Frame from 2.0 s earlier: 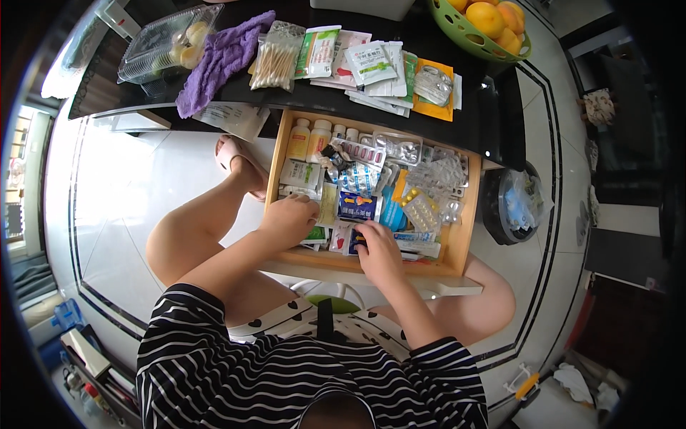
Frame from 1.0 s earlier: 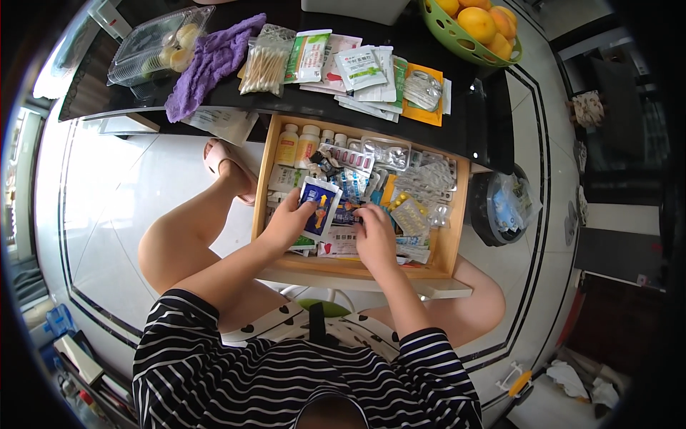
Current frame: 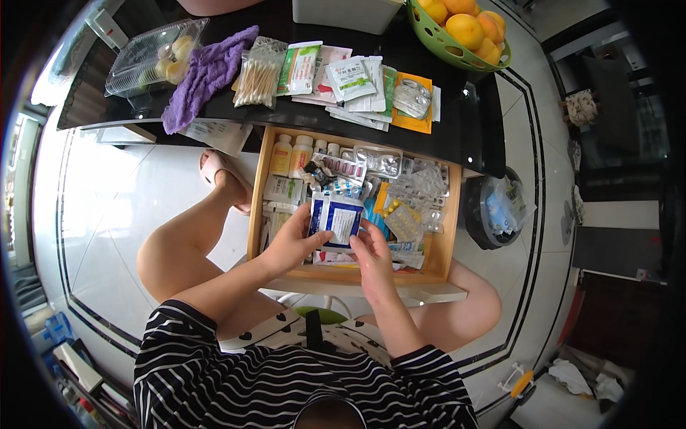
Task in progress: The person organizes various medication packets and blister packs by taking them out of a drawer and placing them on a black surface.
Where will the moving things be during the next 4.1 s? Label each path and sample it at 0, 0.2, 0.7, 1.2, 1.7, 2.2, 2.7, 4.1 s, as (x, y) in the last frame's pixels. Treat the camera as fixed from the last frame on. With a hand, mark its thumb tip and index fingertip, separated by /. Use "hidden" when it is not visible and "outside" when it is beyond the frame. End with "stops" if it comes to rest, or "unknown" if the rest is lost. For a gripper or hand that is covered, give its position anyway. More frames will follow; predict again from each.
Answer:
blue and white sachet: (341, 222) (340, 225) (392, 170) (407, 94) (412, 87) stops
left hand: (326, 235)/(323, 209) (324, 236)/(323, 215) (357, 204)/(353, 153) (392, 105)/(380, 70) (397, 108)/(393, 77) (336, 198)/(343, 170) (283, 222)/(291, 200) (294, 227)/(291, 203)
right hand: (348, 237)/(348, 223) (342, 241)/(341, 228) (396, 187)/(396, 169) (415, 107)/(426, 87) (409, 115)/(415, 81) (348, 216)/(344, 177) (319, 248)/(319, 230) (349, 226)/(350, 222)

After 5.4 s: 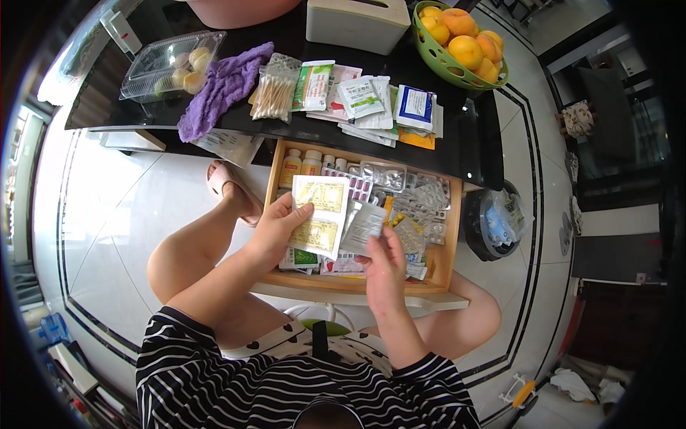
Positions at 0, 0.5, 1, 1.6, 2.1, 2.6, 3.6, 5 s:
small silver sachet: (364, 228) (362, 241) (355, 201) (366, 88) (352, 85) stops
large yellow and white sachet: (318, 216) (321, 222) (340, 183) (355, 88) stops
pink and white sachet: (345, 265) (345, 265) (345, 265) (345, 265) (345, 265) (345, 265) (352, 247) (317, 243)
left hand: (305, 204)/(313, 199) (309, 213)/(310, 206) (330, 207)/(321, 171) (326, 135)/(341, 90) (331, 149)/(348, 104) (304, 233)/(313, 223) (295, 266)/(301, 245) (317, 233)/(309, 220)
right hand: (368, 239)/(368, 225) (367, 238)/(361, 226) (358, 206)/(368, 179) (368, 90)/(372, 64) (371, 122)/(369, 92) (339, 242)/(334, 223) (353, 250)/(357, 245) (356, 234)/(361, 217)

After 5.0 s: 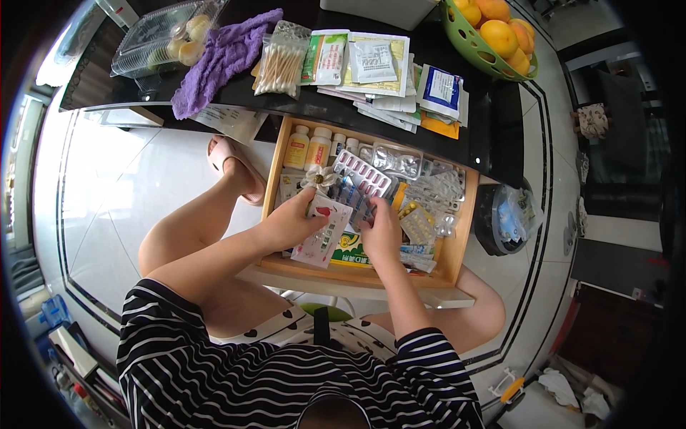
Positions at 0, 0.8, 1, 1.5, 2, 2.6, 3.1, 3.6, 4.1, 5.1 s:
pink and white sachet: (322, 231) (321, 243) (317, 240) (316, 237) (335, 254) hidden hidden (433, 117) stops
blue-striped foil pill strip: (354, 202) (338, 210) (341, 206) (325, 197) (342, 202) (425, 141) (432, 59) (433, 77) stops
long silver foil pouch: hidden (370, 216) (374, 218) (377, 226) (348, 224) (423, 167) (433, 79) (422, 81) stops
pink capsule blister pack: (362, 174) (362, 174) (362, 174) (362, 174) (362, 174) (362, 174) (362, 174) (362, 174) (362, 174) (378, 199)
left hand: (322, 220)/(314, 205) (302, 180)/(337, 195) (298, 176)/(333, 184) (318, 194)/(320, 174) (337, 218)/(334, 193) (384, 204)/(383, 124) (419, 110)/(428, 82) (406, 113)/(413, 88) (355, 200)/(373, 179) (332, 224)/(330, 213)
right hand: (363, 220)/(369, 203) (339, 235)/(351, 225) (342, 233)/(354, 220) (384, 230)/(376, 239) (353, 231)/(360, 223) (440, 169)/(451, 148) (441, 85)/(454, 68) (446, 112)/(450, 86) (380, 197)/(378, 162) (375, 217)/(388, 202)

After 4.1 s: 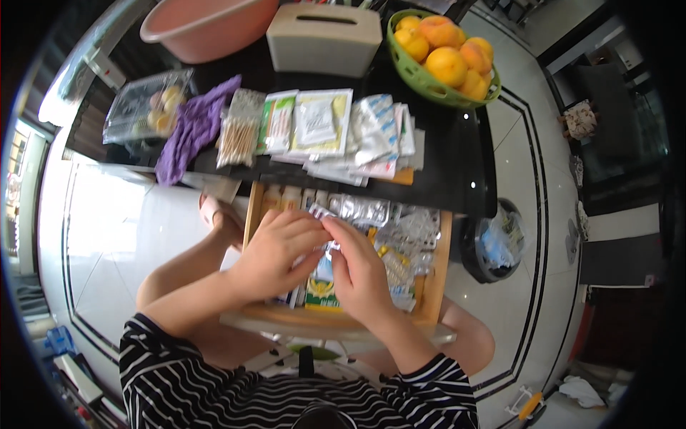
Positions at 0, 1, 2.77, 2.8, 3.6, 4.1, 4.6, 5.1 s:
pink capsule blister pack: (325, 223) (352, 247) (311, 269) (311, 269) (443, 203) (437, 171) stops
round green pill blister pack: hidden hidden (317, 267) (317, 268) (452, 199) (430, 158) stops
left hand: (310, 257)/(324, 237) (306, 274)/(306, 263) (305, 262)/(307, 260) (305, 263)/(307, 260) (416, 244)/(412, 187) (432, 225)/(432, 178) (398, 240)/(411, 205) (344, 237)/(345, 210)
right hand: (334, 252)/(326, 221) (348, 264)/(361, 249) (321, 279)/(334, 264) (319, 278)/(334, 262) (453, 215)/(471, 193) (437, 179)/(454, 163) (423, 237)/(422, 209) (385, 254)/(389, 234)

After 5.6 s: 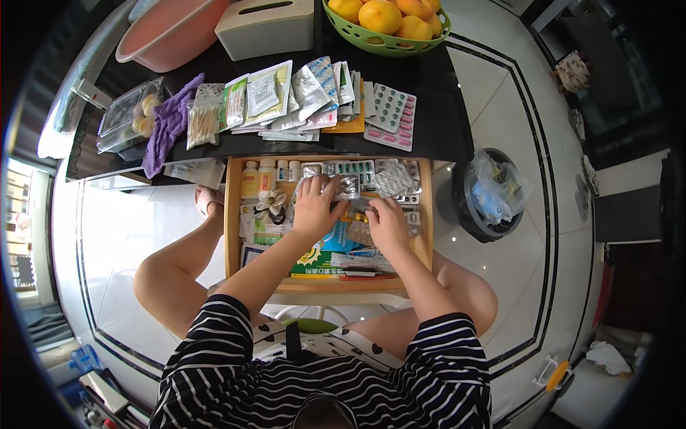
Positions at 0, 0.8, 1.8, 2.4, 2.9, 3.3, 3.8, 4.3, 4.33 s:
silver foil blister pack: (343, 188) (300, 232) (303, 226) (324, 225) (404, 167) (437, 119) (420, 116) stops
green-yellow capsule blister pack: hidden (307, 209) (316, 202) (341, 208) hidden hidden hidden (432, 109) (434, 108)
silver pill blister pack: (362, 208) (337, 230) (338, 216) hidden hidden hidden hidden hidden hidden
left hand: (336, 199)/(334, 178) (290, 225)/(293, 225) (300, 229)/(298, 218) (313, 224)/(314, 210) (382, 197)/(364, 149) (429, 147)/(412, 113) (421, 160)/(404, 118) (413, 145)/(402, 118) (413, 145)/(403, 117)
right hand: (365, 210)/(368, 202) (337, 225)/(341, 228) (338, 219)/(337, 217) (341, 218)/(334, 215) (408, 175)/(416, 149) (436, 121)/(437, 111) (425, 127)/(442, 101) (421, 158)/(424, 123) (421, 155)/(424, 121)

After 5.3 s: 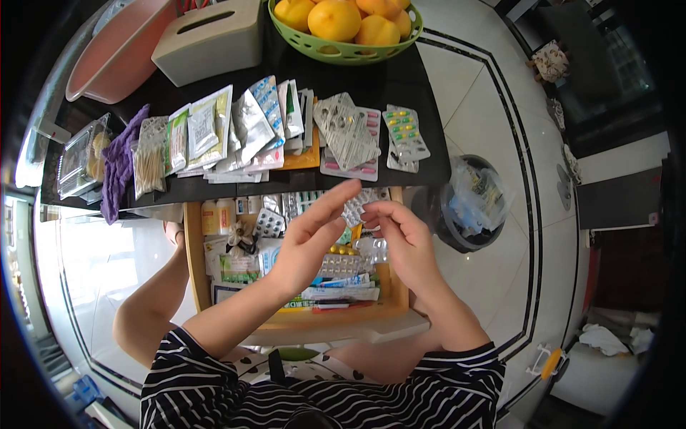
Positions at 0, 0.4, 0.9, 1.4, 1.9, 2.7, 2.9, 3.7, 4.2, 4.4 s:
small white tablet blister pack: hidden (367, 200) (364, 227) (356, 232) (344, 233) (421, 115) (410, 115) hidden hidden hidden
green capsule blister pack: (309, 203) (309, 203) (309, 203) (315, 200) (330, 233) (405, 121) (395, 121) (389, 126) stops
left hand: (334, 226)/(350, 187) (342, 227)/(345, 198) (333, 240)/(338, 217) (313, 211)/(310, 186) (322, 230)/(313, 222) (380, 175)/(368, 118) (371, 153)/(362, 105) (351, 226)/(363, 179) (334, 238)/(332, 210) (349, 225)/(347, 197)
right hand: (376, 221)/(364, 209) (354, 236)/(359, 215) (365, 226)/(371, 213) (355, 234)/(358, 223) (340, 243)/(339, 227) (413, 124)/(421, 107) (398, 124)/(411, 104) (397, 219)/(382, 196) (360, 229)/(370, 201) (362, 220)/(380, 192)

